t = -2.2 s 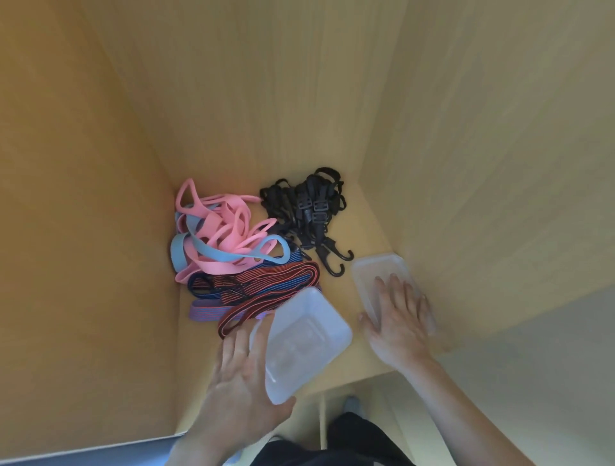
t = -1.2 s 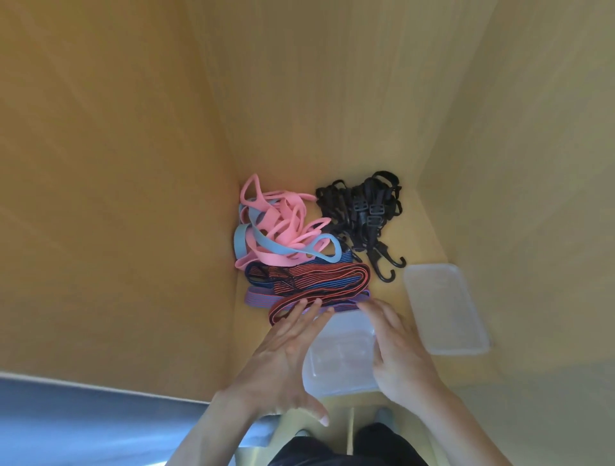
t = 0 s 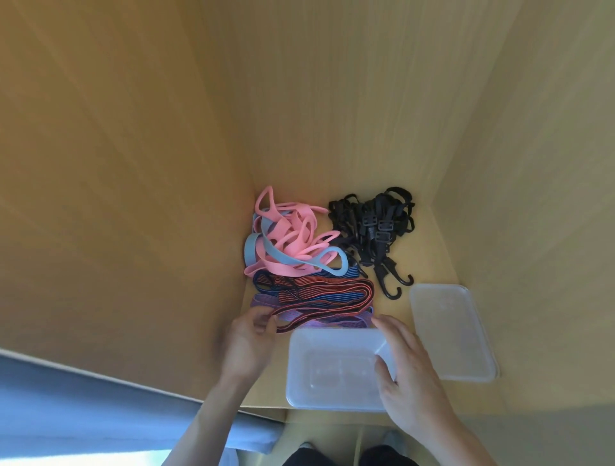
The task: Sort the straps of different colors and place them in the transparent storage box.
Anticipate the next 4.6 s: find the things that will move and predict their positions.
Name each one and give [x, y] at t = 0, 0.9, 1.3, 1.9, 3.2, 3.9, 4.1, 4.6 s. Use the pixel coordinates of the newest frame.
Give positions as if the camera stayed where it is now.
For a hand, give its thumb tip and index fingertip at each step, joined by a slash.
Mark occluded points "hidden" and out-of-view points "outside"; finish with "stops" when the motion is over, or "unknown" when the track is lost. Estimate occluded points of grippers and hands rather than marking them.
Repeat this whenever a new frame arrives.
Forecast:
transparent plastic storage box: [339, 369] [354, 357] stops
red and black striped strap: [325, 306] [348, 281] [391, 249] [390, 210] [378, 129] outside outside outside
red and black striped strap: [315, 289] [334, 283] [365, 261] [369, 242] [357, 291] stops
left hand: [272, 318]/[279, 315] [313, 268]/[314, 258] [287, 299]/[294, 290] [343, 268]/[344, 249] [379, 212]/[372, 190] [388, 225]/[387, 206] [368, 208]/[373, 219] [372, 229]/[373, 219]
right hand: [378, 355]/[369, 315] [366, 264]/[361, 259] [413, 213]/[408, 200] [433, 133]/[417, 107] outside unknown

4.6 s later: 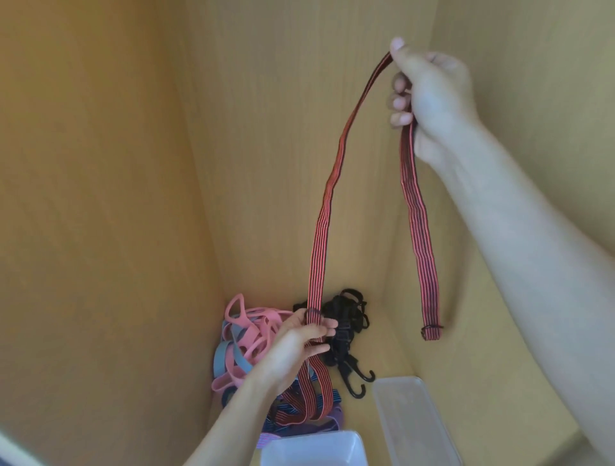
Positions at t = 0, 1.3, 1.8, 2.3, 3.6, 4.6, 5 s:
red and black striped strap: [336, 173] [318, 309] [336, 315] [378, 287] [387, 101] [379, 134] [369, 127]
left hand: [327, 330]/[327, 321] [231, 286]/[222, 278] [343, 228]/[352, 229] [351, 192]/[340, 188] outside [389, 50]/[391, 19] [365, 31]/[367, 57]
right hand: [390, 45]/[408, 67] [416, 293]/[409, 278] [357, 239]/[355, 202] [367, 194]/[357, 186] outside outside outside

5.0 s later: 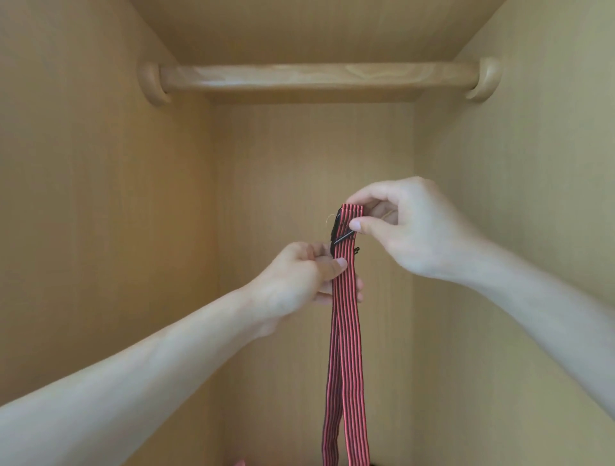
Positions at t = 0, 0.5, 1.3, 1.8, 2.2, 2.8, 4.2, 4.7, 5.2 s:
red and black striped strap: [346, 327] [327, 334] [322, 316] [321, 316] [320, 309] [338, 300] [314, 305] [313, 306] [328, 296]
left hand: [340, 261]/[346, 271] [325, 245]/[343, 255] [338, 234]/[341, 244] [336, 232]/[337, 240] [344, 235]/[339, 238] [355, 264]/[360, 249] [330, 256]/[341, 249] [332, 249]/[350, 263] [334, 257]/[361, 247]
right hand: [350, 220]/[342, 220] [342, 247]/[339, 232] [346, 236]/[333, 224] [342, 238]/[337, 225] [346, 236]/[345, 231] [362, 218]/[362, 216] [354, 216]/[342, 216] unknown

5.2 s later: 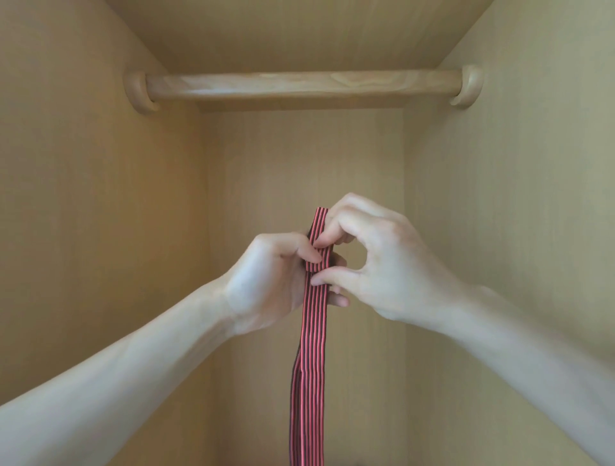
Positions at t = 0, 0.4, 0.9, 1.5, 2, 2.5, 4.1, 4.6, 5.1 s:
red and black striped strap: [315, 303] [315, 296] [306, 299] [331, 258] [332, 274] [328, 296] [328, 278] stops
left hand: [320, 264]/[347, 254] [325, 273]/[349, 247] [330, 271]/[348, 252] [338, 247]/[345, 279] [333, 247]/[357, 266] [332, 250]/[343, 239] [323, 293]/[343, 272] unknown
right hand: [304, 278]/[319, 261] [331, 222]/[332, 227] [337, 224]/[334, 237] [342, 212]/[345, 225] [330, 232]/[334, 208] [316, 272]/[317, 237] [325, 266]/[327, 240] [320, 287]/[324, 254] [327, 246]/[330, 207]

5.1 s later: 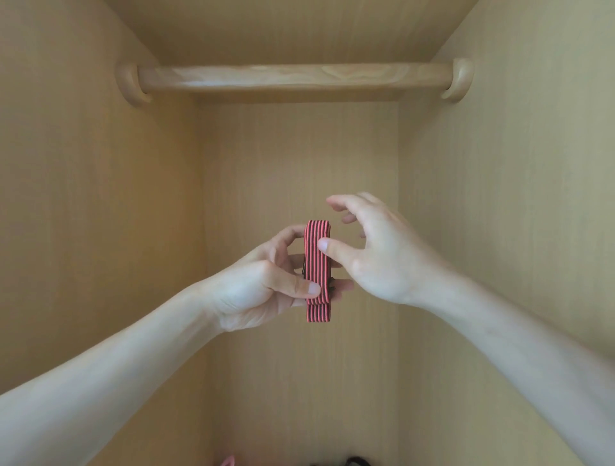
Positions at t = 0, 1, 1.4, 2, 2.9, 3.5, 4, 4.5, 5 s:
red and black striped strap: [318, 266] [306, 390] outside outside outside outside outside outside outside
left hand: [318, 293]/[324, 241] [288, 410]/[290, 391] outside outside outside outside outside outside outside
right hand: [315, 237]/[319, 199] [301, 372]/[318, 351] outside outside outside outside outside outside outside

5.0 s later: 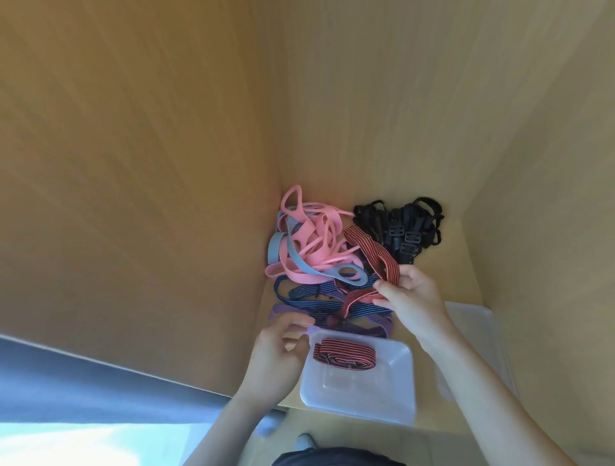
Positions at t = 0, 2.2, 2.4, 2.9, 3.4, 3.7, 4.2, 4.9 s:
red and black striped strap: [378, 267] [358, 225] [388, 191] [450, 191] [487, 179] [544, 207] [518, 184] [442, 231]
left hand: [301, 336]/[314, 324] [349, 166]/[370, 141] [363, 115]/[392, 82] [433, 78]/[483, 32] [463, 44]/[498, 10] [416, 63]/[462, 12] [463, 29]/outside [449, 30]/[449, 38]
right hand: [375, 284]/[380, 276] [462, 309]/[451, 274] [472, 293]/[468, 266] [510, 152]/[479, 147] [469, 108]/[462, 124] [556, 72]/[552, 62] [507, 68]/[491, 78] [491, 96]/[482, 103]

